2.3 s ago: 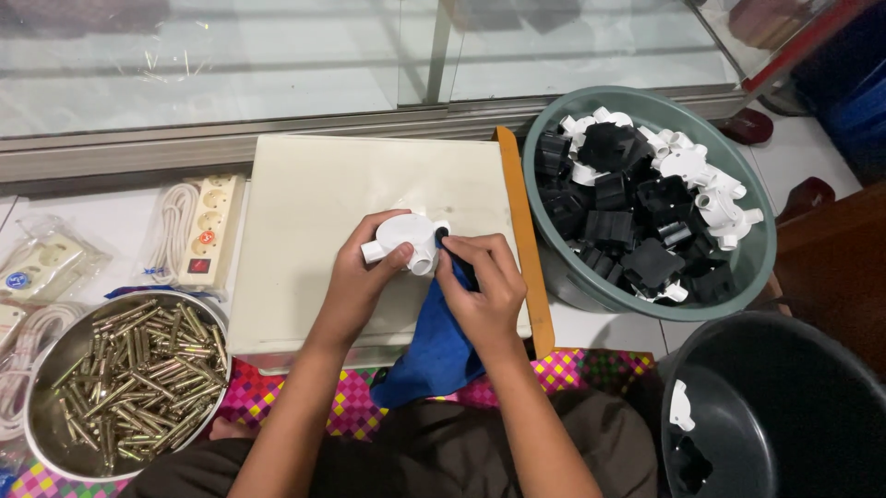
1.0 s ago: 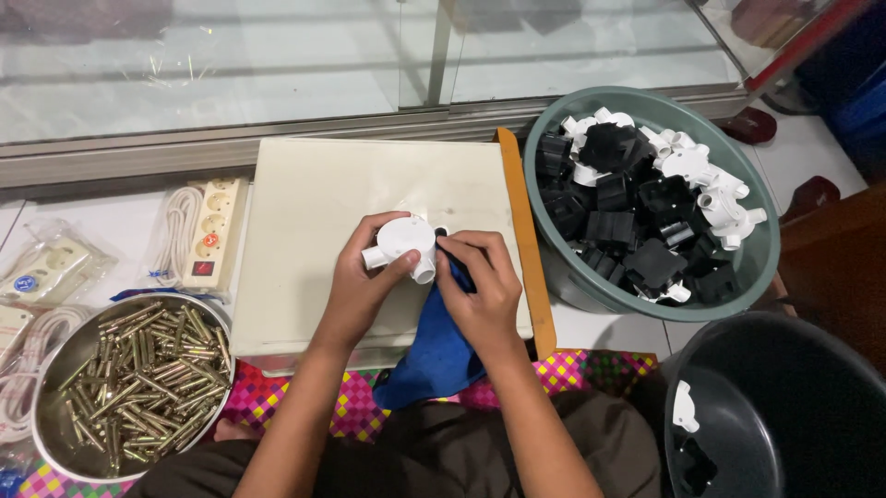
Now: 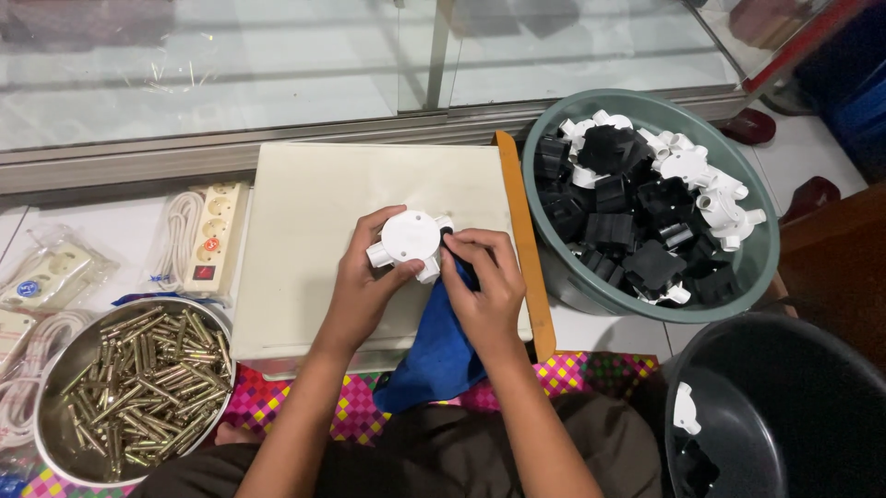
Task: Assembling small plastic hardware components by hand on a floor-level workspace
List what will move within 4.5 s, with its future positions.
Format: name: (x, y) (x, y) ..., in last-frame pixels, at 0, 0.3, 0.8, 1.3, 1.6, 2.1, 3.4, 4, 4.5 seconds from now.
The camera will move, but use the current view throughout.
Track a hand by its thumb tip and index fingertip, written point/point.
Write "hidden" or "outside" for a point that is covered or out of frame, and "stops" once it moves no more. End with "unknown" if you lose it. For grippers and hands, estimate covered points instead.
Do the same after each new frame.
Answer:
right hand: (445, 247)/(444, 239) (451, 246)/(451, 242) (458, 242)/(452, 235) (449, 247)/(448, 244) (462, 239)/(458, 234) (453, 245)/(450, 239) stops

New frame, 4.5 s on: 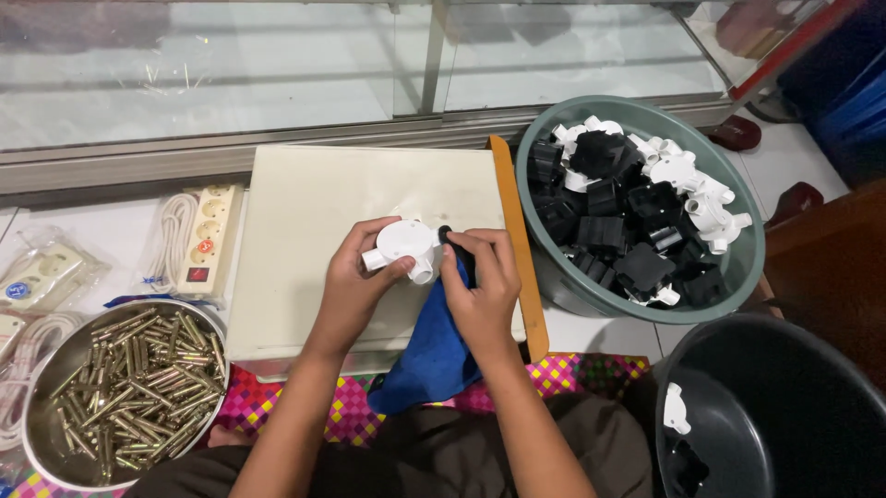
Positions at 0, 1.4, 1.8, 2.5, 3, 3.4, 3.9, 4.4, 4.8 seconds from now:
left hand: (414, 260)/(397, 221) (385, 239)/(421, 235) (414, 264)/(407, 236) (428, 267)/(427, 230) (414, 263)/(415, 229) (418, 261)/(419, 226) (419, 256)/(417, 221) (424, 265)/(426, 223) (421, 264)/(425, 219)
right hand: (450, 244)/(447, 238) (435, 253)/(436, 246) (447, 245)/(444, 240) (438, 252)/(429, 245) (432, 256)/(420, 247) (442, 252)/(432, 242) (448, 250)/(437, 246) (437, 257)/(425, 251) (435, 265)/(421, 258)

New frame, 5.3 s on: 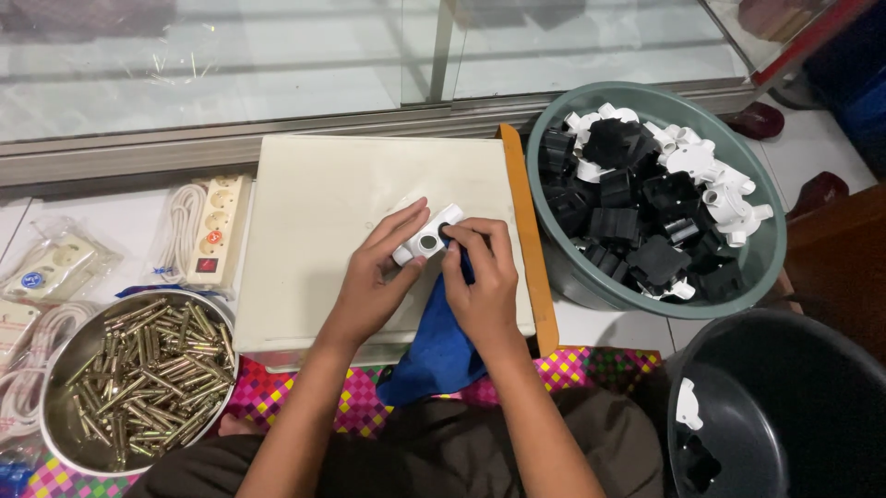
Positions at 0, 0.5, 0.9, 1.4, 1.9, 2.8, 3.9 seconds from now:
left hand: (426, 260)/(432, 211) (427, 262)/(416, 199) (434, 264)/(411, 202) (430, 260)/(401, 208) (430, 265)/(412, 202) (427, 258)/(408, 209) (428, 257)/(412, 211)

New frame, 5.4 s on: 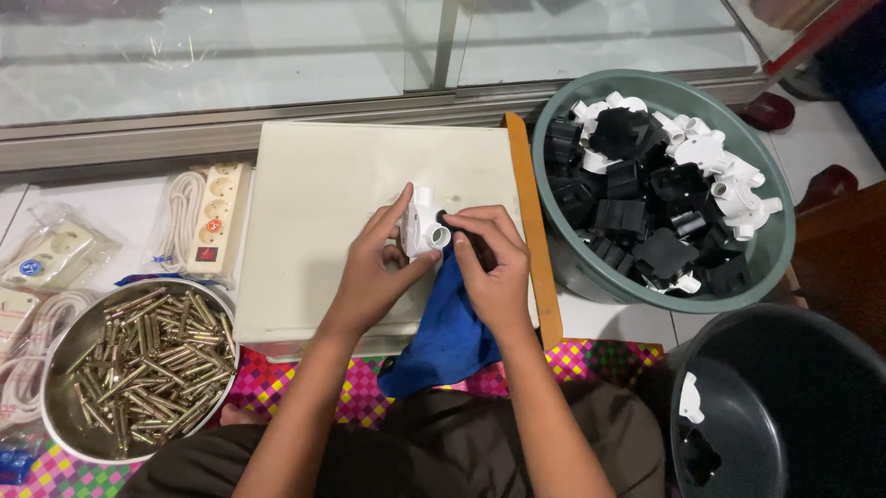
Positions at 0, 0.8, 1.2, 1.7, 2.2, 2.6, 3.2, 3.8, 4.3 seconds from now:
left hand: (437, 255)/(410, 188) (439, 259)/(414, 188) (442, 259)/(419, 189) (439, 256)/(421, 195) (431, 246)/(404, 193) (423, 247)/(402, 190) (425, 244)/(404, 191) (425, 244)/(408, 196) (422, 236)/(394, 193)
right hand: (459, 233)/(445, 218) (458, 233)/(445, 223) (460, 233)/(448, 221) (478, 229)/(468, 219) (462, 234)/(452, 226) (458, 237)/(454, 228) (456, 237)/(450, 227) (457, 236)/(457, 225) (463, 236)/(463, 229)

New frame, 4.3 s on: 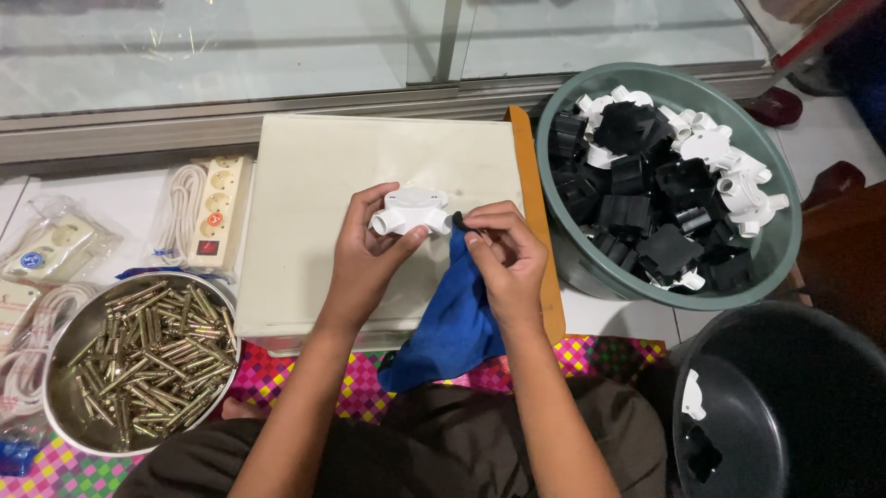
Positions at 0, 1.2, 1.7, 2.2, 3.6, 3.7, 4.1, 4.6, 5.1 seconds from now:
white round plastic junction box: (413, 212) (406, 206) (411, 199) (409, 204) (410, 206) (414, 209) (416, 209) (404, 222) (394, 229)
left hand: (425, 231)/(396, 187) (423, 231)/(376, 190) (408, 217)/(376, 180) (408, 225)/(389, 176) (402, 216)/(383, 178) (407, 222)/(393, 182) (415, 224)/(406, 178) (389, 212)/(381, 175) (380, 207)/(386, 192)
right hand: (467, 231)/(467, 224) (431, 240)/(441, 228) (448, 225)/(448, 214) (441, 229)/(446, 214) (444, 226)/(446, 211) (448, 231)/(451, 211) (451, 226)/(454, 217) (469, 222)/(468, 212) (457, 226)/(451, 216)

